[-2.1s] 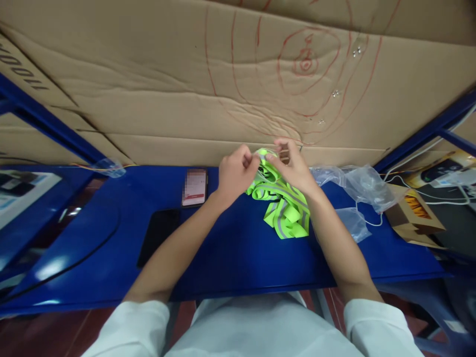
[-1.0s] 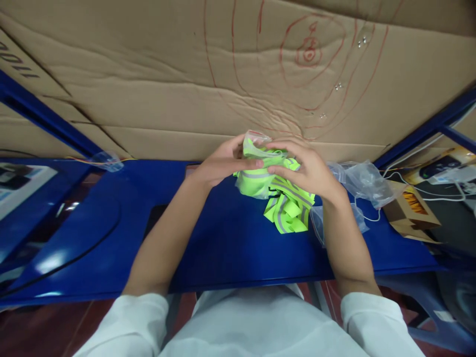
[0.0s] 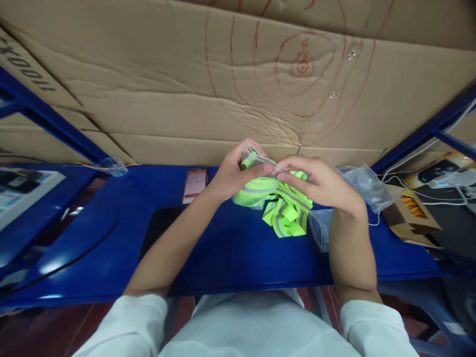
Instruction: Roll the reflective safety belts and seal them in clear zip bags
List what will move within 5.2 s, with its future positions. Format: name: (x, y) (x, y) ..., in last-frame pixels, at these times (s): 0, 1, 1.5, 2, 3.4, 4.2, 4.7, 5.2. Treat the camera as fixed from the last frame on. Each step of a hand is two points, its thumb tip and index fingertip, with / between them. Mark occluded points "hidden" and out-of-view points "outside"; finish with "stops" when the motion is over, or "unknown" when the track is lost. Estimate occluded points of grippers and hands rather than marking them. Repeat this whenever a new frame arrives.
clear zip bag with rolled reflective belt: (254, 180) (263, 181) (274, 185) (267, 189) (256, 173) (242, 174) (246, 186) (252, 181)
left hand: (273, 170)/(261, 161) (270, 174)/(262, 161) (269, 171)/(272, 165) (260, 155)/(268, 149) (239, 139)/(237, 143) (243, 139)/(240, 148) (256, 153)/(259, 161) (251, 145)/(254, 150)
right hand: (277, 179)/(274, 180) (294, 167)/(299, 150) (289, 159)/(291, 145) (286, 172)/(292, 169) (292, 157)/(292, 155) (281, 165)/(275, 165) (272, 177)/(271, 174) (290, 163)/(278, 150)

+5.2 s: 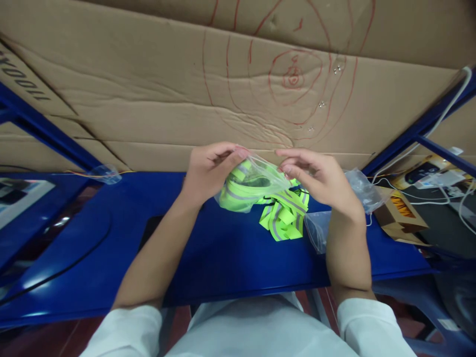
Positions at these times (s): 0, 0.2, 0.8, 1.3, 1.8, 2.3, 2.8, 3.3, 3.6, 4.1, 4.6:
clear zip bag with rolled reflective belt: (249, 184) (242, 178) (235, 171) (243, 179) (246, 182) (247, 186) (249, 187) (251, 188) (252, 190) (255, 190) (259, 191)
left hand: (247, 150)/(250, 155) (234, 137)/(238, 147) (212, 124)/(222, 142) (229, 135)/(236, 149) (233, 139)/(241, 154) (242, 145)/(250, 158) (250, 151)/(257, 162) (246, 149)/(253, 162) (254, 155)/(259, 165) (265, 164)/(258, 164) (268, 170)/(268, 169)
right hand: (285, 167)/(274, 154) (273, 183)/(274, 175) (269, 177)/(272, 168) (275, 167)/(278, 170) (271, 174)/(273, 172) (270, 170)/(273, 174) (264, 174)/(269, 174) (269, 174)/(270, 176) (263, 177)/(269, 178) (270, 175)/(274, 171) (275, 176)/(276, 178)

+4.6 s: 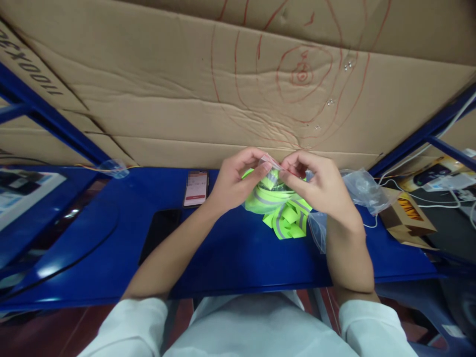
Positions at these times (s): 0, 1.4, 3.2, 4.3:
clear zip bag with rolled reflective belt: (266, 188) (278, 154) (156, 175) (156, 175)
left hand: (275, 168)/(274, 167) (265, 184)/(254, 139) (228, 202)/(228, 195) (232, 212)/(234, 208)
right hand: (281, 174)/(282, 177) (316, 144)/(305, 152) (335, 184)/(339, 182) (357, 170)/(360, 169)

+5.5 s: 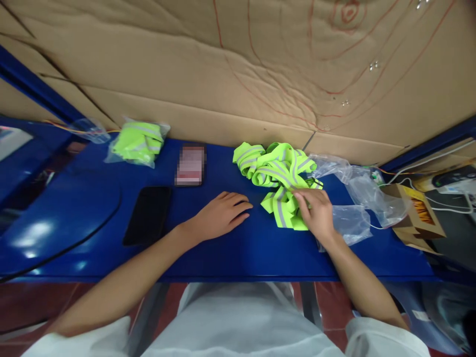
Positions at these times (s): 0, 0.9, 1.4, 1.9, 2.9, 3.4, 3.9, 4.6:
neon reflective belt with black buckle: (289, 201) (283, 211) (275, 208) (275, 208) (275, 208) (276, 213) (277, 207) (257, 190)
left hand: (248, 215)/(252, 209) (253, 229)/(264, 217) (248, 215)/(255, 208) (246, 212)/(253, 203) (245, 208)/(248, 199) (248, 226)/(261, 217) (259, 231)/(261, 209) (236, 186)/(235, 180)
right hand: (296, 197)/(292, 195) (280, 215)/(270, 208) (291, 206)/(283, 195) (288, 207)/(282, 191) (291, 200)/(289, 189) (297, 199)/(291, 186) (292, 202)/(294, 200) (273, 221)/(281, 186)

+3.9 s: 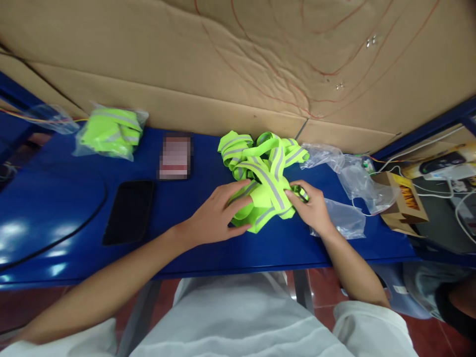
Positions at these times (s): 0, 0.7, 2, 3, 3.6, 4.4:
neon reflective belt with black buckle: (266, 198) (244, 182) (253, 187) (252, 200) (252, 202) (249, 205)
left hand: (250, 224)/(251, 201) (224, 178)/(224, 171) (233, 206)/(224, 183) (253, 230)/(259, 218) (252, 232)/(255, 224) (249, 231)/(254, 222)
right hand: (283, 192)/(286, 190) (265, 213)/(273, 177) (285, 195)/(298, 181) (264, 224)/(265, 204) (256, 235)/(255, 210) (254, 240)/(258, 211)

